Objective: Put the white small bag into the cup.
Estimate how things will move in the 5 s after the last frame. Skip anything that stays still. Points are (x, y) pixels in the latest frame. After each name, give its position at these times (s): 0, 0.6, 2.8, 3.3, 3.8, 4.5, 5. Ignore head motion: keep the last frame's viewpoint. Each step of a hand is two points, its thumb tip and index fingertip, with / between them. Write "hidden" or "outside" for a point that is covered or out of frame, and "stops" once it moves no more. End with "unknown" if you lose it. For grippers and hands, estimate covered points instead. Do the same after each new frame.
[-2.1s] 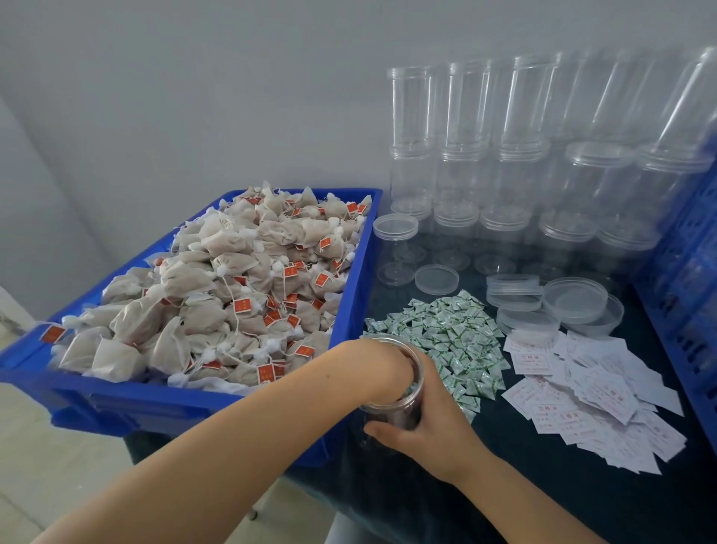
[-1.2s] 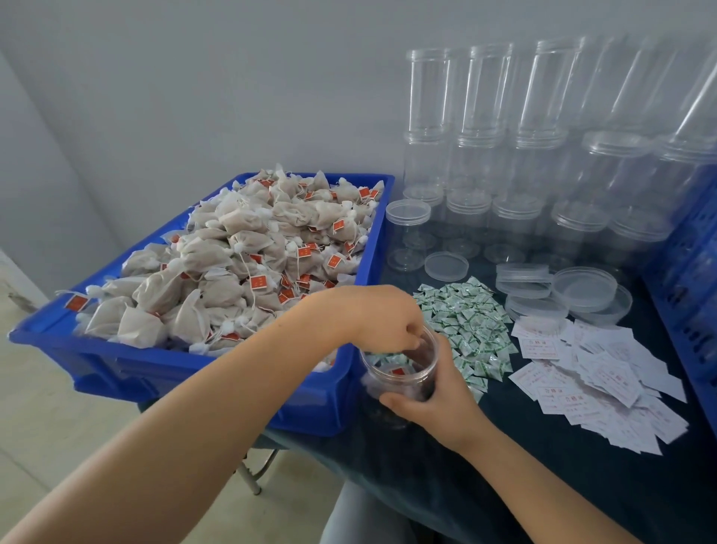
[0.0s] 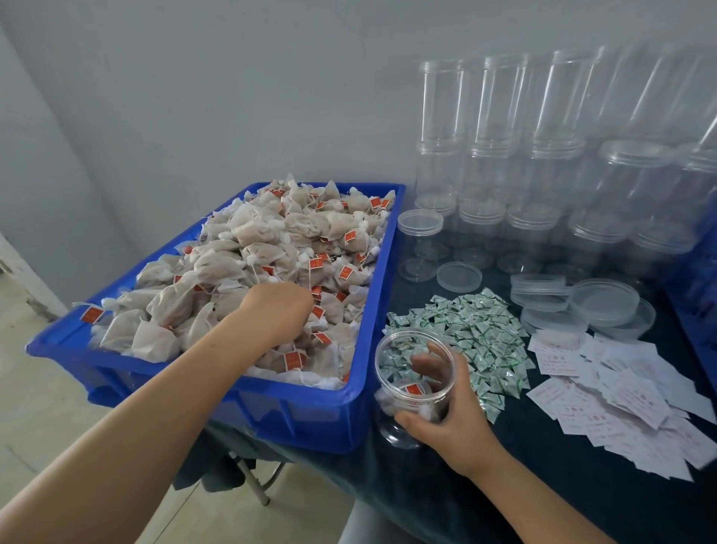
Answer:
white tea bag with orange tag: (402, 398) (401, 398) (397, 420) stops
white tea bag with orange tag: hidden (310, 313) hidden hidden (409, 399) stops
left hand: (293, 320)/(296, 316) (324, 294)/(323, 293) unknown

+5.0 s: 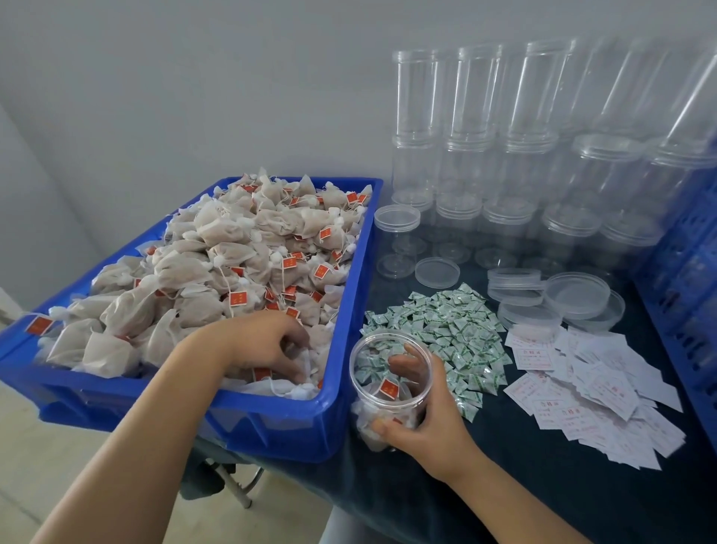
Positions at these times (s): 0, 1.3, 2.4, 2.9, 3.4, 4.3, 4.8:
white tea bag with orange tag: (305, 361) (310, 292) (405, 382) (396, 399) (388, 396) (388, 388) (388, 388)
left hand: (306, 377)/(307, 352) (299, 265)/(293, 268) (406, 347)/(400, 356) (405, 374)/(397, 382) (413, 385)/(409, 395) (335, 327)/(333, 297) (320, 327)/(322, 320)

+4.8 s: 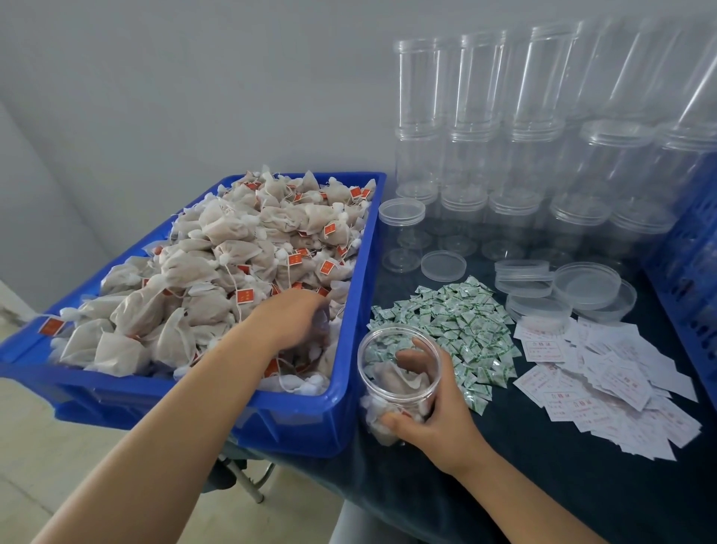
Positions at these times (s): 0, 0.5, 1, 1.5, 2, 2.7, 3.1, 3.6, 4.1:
clear plastic jar: (397, 387) (397, 387) (396, 385) (397, 388) (407, 400) (403, 401) (401, 398) (395, 389) (413, 399)
white tea bag with orange tag: (320, 320) (314, 297) (338, 251) (398, 317) (415, 389) (413, 390) (405, 398) (399, 385) (417, 400)
left hand: (327, 323)/(329, 316) (333, 294)/(311, 293) (361, 241)/(332, 243) (427, 314)/(397, 305) (420, 344)/(409, 333) (410, 355)/(399, 365) (414, 378)/(404, 387) (428, 350)/(422, 357) (456, 331)/(467, 321)
right hand: (378, 420)/(405, 343) (377, 418)/(404, 343) (376, 419)/(403, 346) (379, 414)/(403, 344) (377, 409)/(405, 334) (379, 417)/(405, 340) (376, 413)/(406, 334) (378, 412)/(402, 342) (392, 416)/(425, 339)

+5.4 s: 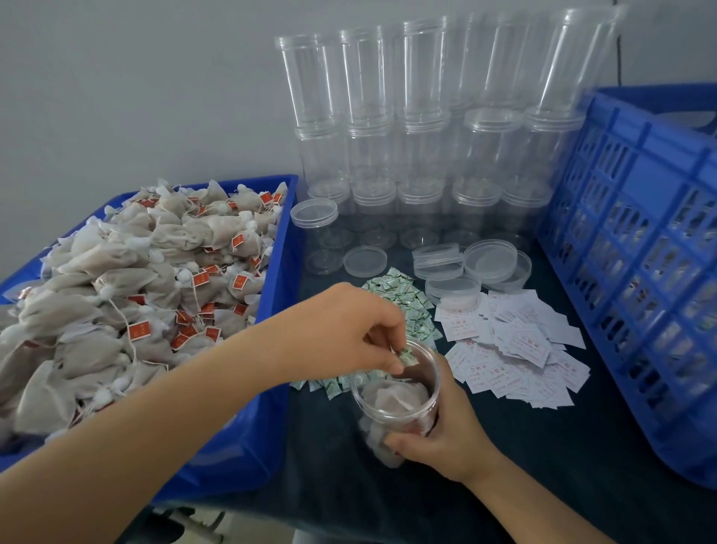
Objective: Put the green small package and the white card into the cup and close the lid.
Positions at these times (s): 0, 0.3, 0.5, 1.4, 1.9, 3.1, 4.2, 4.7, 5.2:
clear plastic jar: (394, 406) (396, 409) (398, 411) (467, 402) (520, 412) (521, 413) (533, 417) (535, 406) outside
white tea bag with orange tag: (399, 400) (400, 401) (402, 404) (466, 400) (522, 412) (523, 409) hidden hidden hidden
small green packet: (407, 358) (413, 374) (428, 379) (497, 403) (555, 421) hidden hidden hidden hidden
white card with red print: hidden hidden hidden hidden hidden (557, 340) (541, 401) (527, 390) outside
left hand: (404, 367)/(403, 358) (409, 369)/(413, 365) (407, 380)/(414, 383) (492, 325)/(481, 315) (532, 346)/(506, 327) (549, 324)/(537, 324) (531, 352)/(514, 353) (481, 317)/(484, 325) (448, 301)/(445, 298)
right hand: (378, 433)/(394, 348) (379, 430)/(395, 346) (380, 428)/(396, 341) (448, 430)/(474, 345) (503, 435)/(526, 359) (503, 426)/(524, 354) (522, 442)/(544, 321) (533, 416)/(483, 312) outside

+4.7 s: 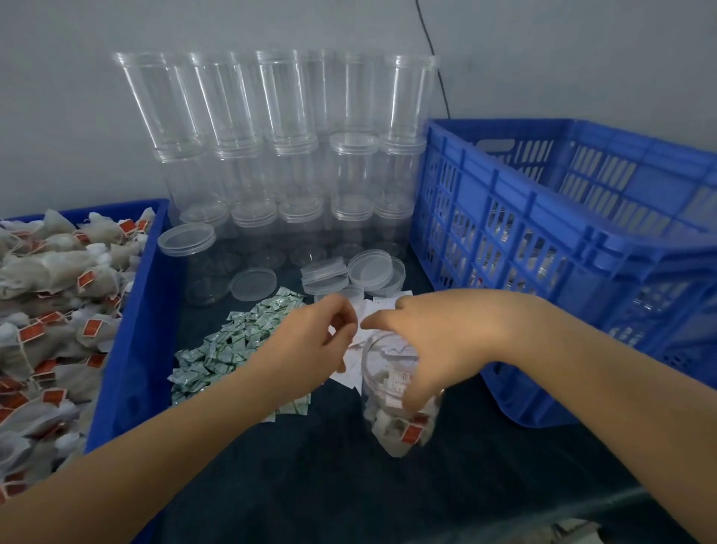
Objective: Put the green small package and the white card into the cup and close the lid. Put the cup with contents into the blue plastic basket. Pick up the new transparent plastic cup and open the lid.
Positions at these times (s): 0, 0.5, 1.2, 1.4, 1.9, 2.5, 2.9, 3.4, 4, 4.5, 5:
clear plastic jar: (401, 395) (506, 89) (617, 206) (623, 253) hidden hidden hidden hidden hidden hidden hidden
white card with red print: (394, 381) (538, 71) (608, 214) (618, 265) hidden hidden hidden hidden hidden hidden hidden
clear plastic jar: (353, 176) (353, 176) (353, 176) (353, 176) (353, 176) (353, 176) (353, 176) (353, 176) (352, 177) (346, 174) (270, 250)
translucent round plastic lid: (353, 142) (353, 142) (353, 142) (353, 142) (353, 142) (353, 142) (353, 142) (351, 138) (354, 148) (351, 136) (328, 266)
left hand: (353, 323)/(354, 330) (329, 312)/(327, 310) (354, 312)/(355, 310) (349, 313)/(348, 316) (346, 316)/(345, 321) (349, 319)/(348, 322) (338, 305)/(336, 306) (309, 282)/(307, 289) (308, 287)/(305, 293) (310, 255)/(304, 239) (294, 282)/(290, 225)
right hand: (399, 403)/(354, 318) (526, 59)/(504, 17) (623, 212)/(607, 165) (642, 264)/(598, 225) unknown

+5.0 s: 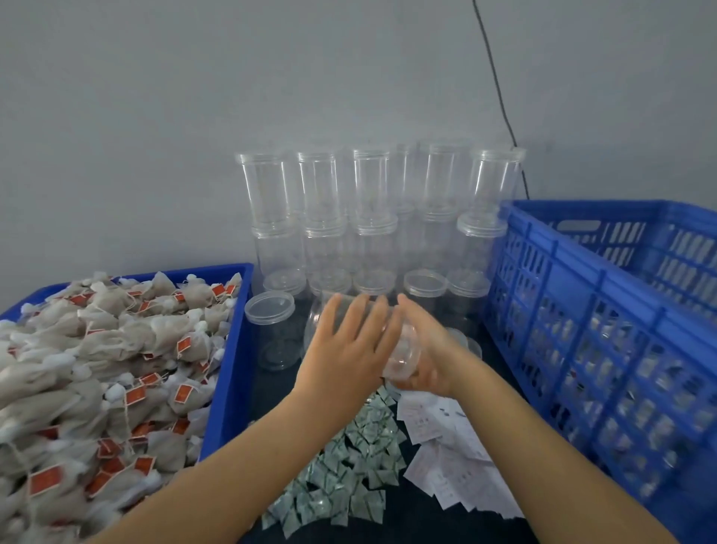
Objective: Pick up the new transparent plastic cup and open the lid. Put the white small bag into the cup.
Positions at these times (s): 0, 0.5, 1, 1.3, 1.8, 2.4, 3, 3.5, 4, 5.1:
clear plastic jar: (353, 333) (325, 378) (333, 379) (340, 393) (348, 436) (276, 354) (282, 348) (280, 346) (295, 375) (274, 462)
translucent round plastic lid: (406, 350) (380, 417) (381, 372) (382, 355) (407, 313) (382, 287) (329, 352) hidden hidden (307, 353)
left hand: (378, 371)/(379, 314) (339, 403)/(373, 375) (359, 414)/(360, 328) (378, 419)/(361, 347) (352, 412)/(410, 406) (293, 377)/(269, 314) (306, 372)/(264, 318) (308, 375)/(263, 319) (309, 422)/(290, 348) (169, 325)/(175, 328)
right hand: (394, 295)/(370, 331) (351, 365)/(331, 423) (367, 329)/(356, 343) (368, 338)/(358, 346) (410, 281)/(353, 290) (377, 273)/(394, 268) (304, 359)/(339, 333) (297, 353)/(333, 326) (271, 396)/(300, 338) (238, 512)/(279, 403)

